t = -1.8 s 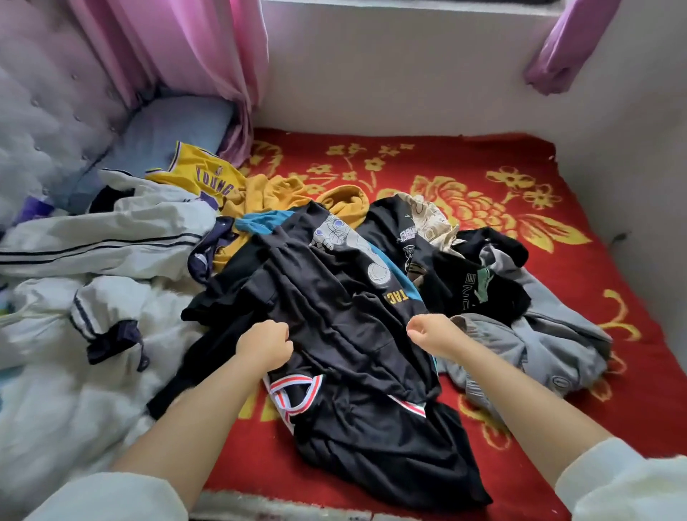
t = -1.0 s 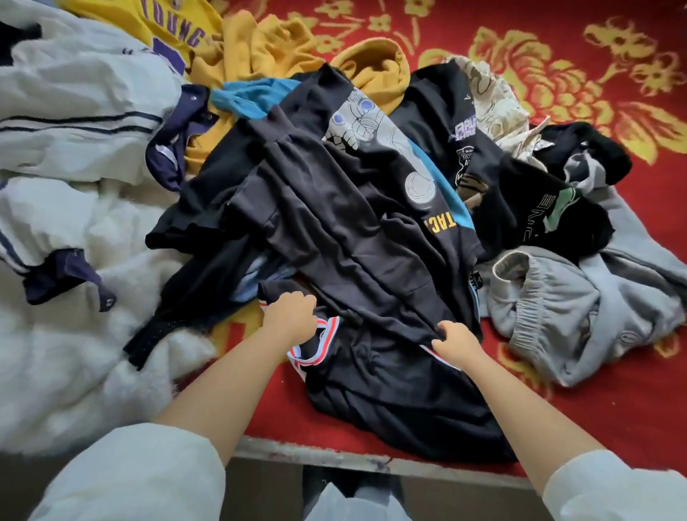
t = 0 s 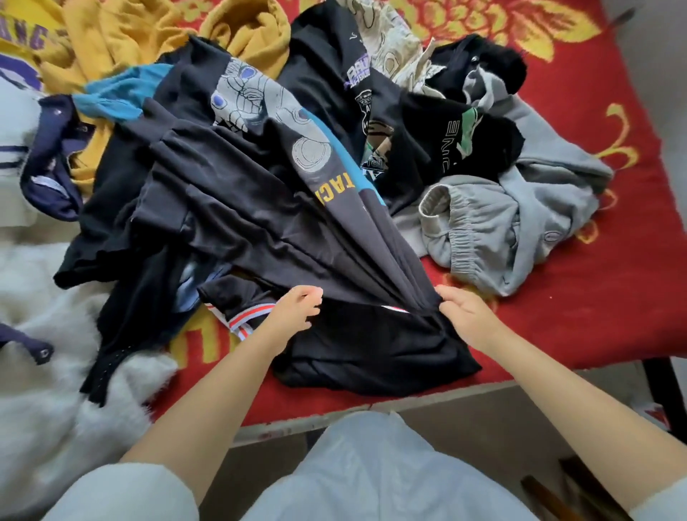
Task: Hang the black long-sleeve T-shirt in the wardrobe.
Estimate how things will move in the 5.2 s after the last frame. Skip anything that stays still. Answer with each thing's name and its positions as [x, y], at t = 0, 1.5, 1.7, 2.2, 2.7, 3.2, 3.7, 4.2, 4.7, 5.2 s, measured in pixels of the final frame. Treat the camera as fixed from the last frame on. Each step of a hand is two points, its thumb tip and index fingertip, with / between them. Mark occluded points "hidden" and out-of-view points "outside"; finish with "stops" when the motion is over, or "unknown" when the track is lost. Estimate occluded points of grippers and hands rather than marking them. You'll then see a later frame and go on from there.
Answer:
black long-sleeve T-shirt with blue sleeve: [284, 193] [232, 287] [222, 315] [144, 392] outside hidden hidden hidden hidden hidden
left hand: [319, 292]/[324, 293] [200, 519]/[188, 472] outside/[58, 520] outside unknown
right hand: [434, 300]/[419, 303] [311, 332]/[314, 332] [326, 357]/[333, 377] [92, 456]/[84, 415] unknown

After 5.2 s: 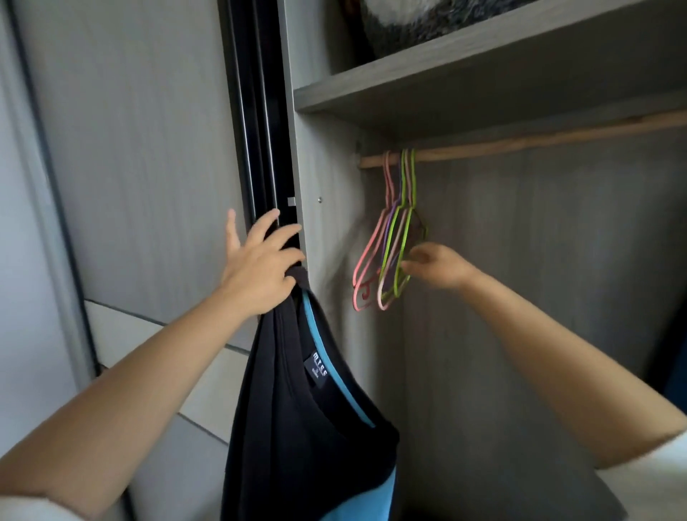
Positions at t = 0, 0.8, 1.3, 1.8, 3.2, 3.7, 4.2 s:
black long-sleeve T-shirt with blue sleeve: [306, 435] [298, 431] [310, 469] outside hidden outside outside
lime green hanger: [409, 236] [453, 242] [494, 384] [484, 486] hidden outside outside
left hand: [287, 271]/[298, 256] [278, 287]/[284, 273] [280, 295]/[278, 281] [281, 333]/[285, 344] unknown
right hand: [397, 263]/[401, 266] [440, 280]/[443, 302] [472, 351]/[476, 374] [506, 451]/[497, 520] unknown

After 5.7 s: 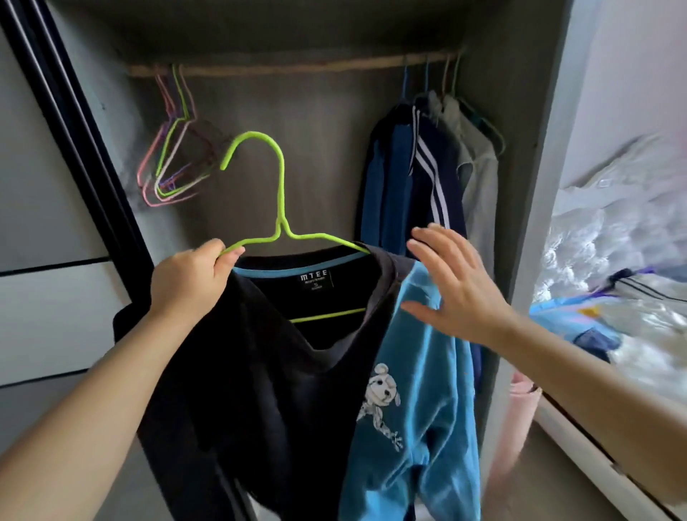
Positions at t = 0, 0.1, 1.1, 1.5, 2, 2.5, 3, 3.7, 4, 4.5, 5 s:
black long-sleeve T-shirt with blue sleeve: [311, 392] [325, 392] [383, 415] [384, 415] [368, 436] [350, 427] [383, 387] [414, 301] [385, 243] [382, 179] [388, 184]
lime green hanger: [284, 258] [295, 249] [391, 248] [397, 260] [374, 278] [335, 263] [398, 245] [409, 188] [396, 131] [384, 81] [383, 107]
left hand: [235, 248]/[207, 271] [244, 238]/[217, 261] [277, 280]/[236, 293] [312, 260]/[272, 279] [290, 277]/[255, 294] [269, 278]/[236, 302] [309, 268]/[278, 275] [299, 220]/[305, 230] [299, 164]/[299, 170] [321, 95]/[309, 65] [328, 98]/[315, 57]
right hand: [399, 298]/[402, 242] [405, 285]/[420, 231] [457, 282]/[469, 251] [495, 276]/[483, 263] [530, 320]/[505, 329] [481, 306]/[470, 315] [462, 255]/[493, 271] [458, 200]/[485, 215] [432, 128]/[453, 149] [405, 76]/[424, 85] [405, 116]/[409, 114]

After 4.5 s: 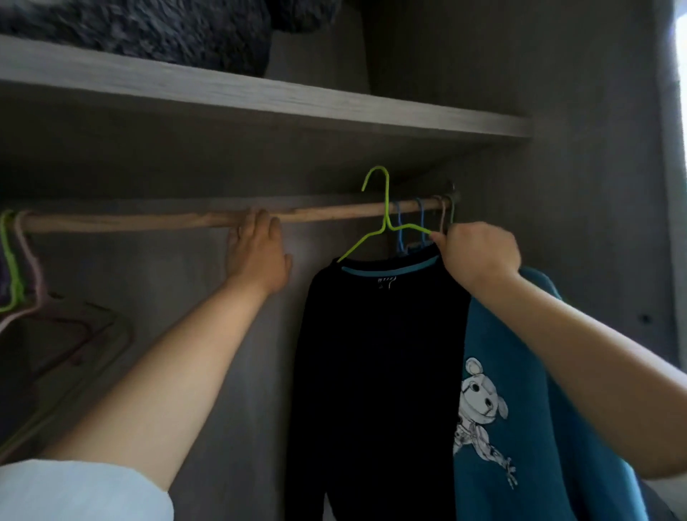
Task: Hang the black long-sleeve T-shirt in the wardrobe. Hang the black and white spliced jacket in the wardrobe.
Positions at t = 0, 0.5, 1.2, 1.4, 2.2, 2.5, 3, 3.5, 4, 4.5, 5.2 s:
black long-sleeve T-shirt with blue sleeve: [424, 392] [416, 384] [444, 447] [462, 426] hidden hidden hidden hidden hidden hidden hidden
lime green hanger: [386, 231] [377, 261] [377, 264] [377, 264] hidden hidden hidden hidden hidden hidden hidden
left hand: [290, 251]/[269, 211] [296, 252]/[278, 201] [467, 326]/[454, 324] [678, 411]/[653, 405] outside outside outside outside outside outside outside
right hand: [432, 225]/[454, 236] [421, 275]/[421, 270] [558, 352]/[544, 347] outside outside outside outside outside outside outside outside

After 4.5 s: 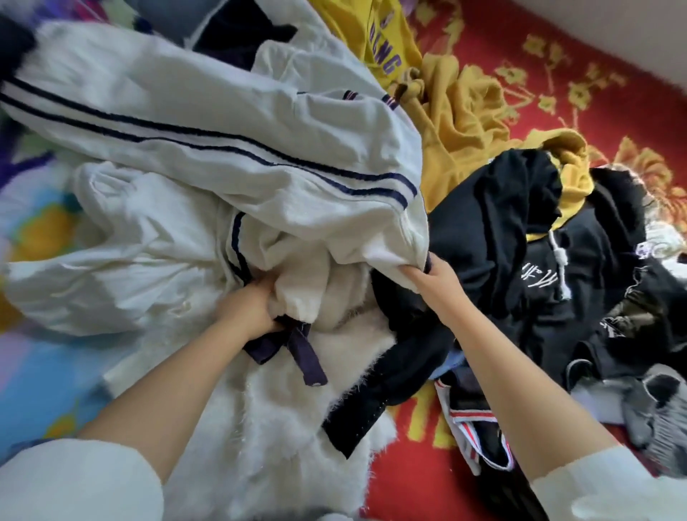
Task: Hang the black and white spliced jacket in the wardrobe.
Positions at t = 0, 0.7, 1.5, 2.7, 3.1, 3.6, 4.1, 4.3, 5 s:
black and white spliced jacket: [279, 161] [591, 512] outside outside outside outside outside outside outside
left hand: [290, 323]/[280, 277] outside unknown

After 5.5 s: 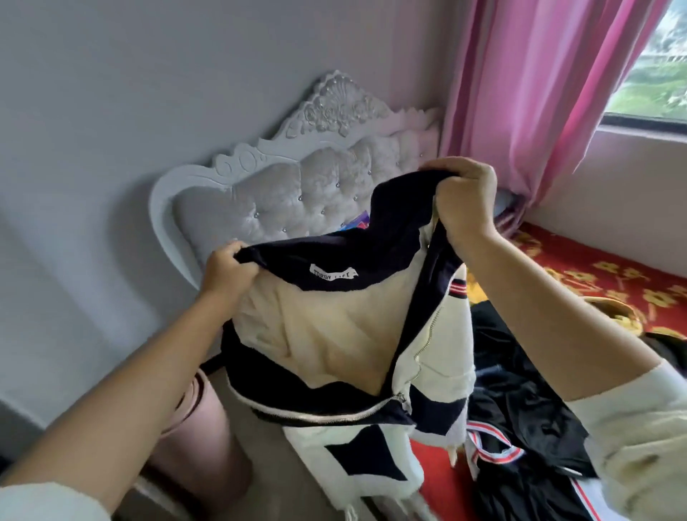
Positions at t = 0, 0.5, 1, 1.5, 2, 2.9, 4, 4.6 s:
black and white spliced jacket: [354, 338] outside hidden outside hidden hidden hidden hidden
left hand: [261, 263]/[262, 261] outside unknown
right hand: [446, 196]/[414, 166] [65, 174]/outside unknown

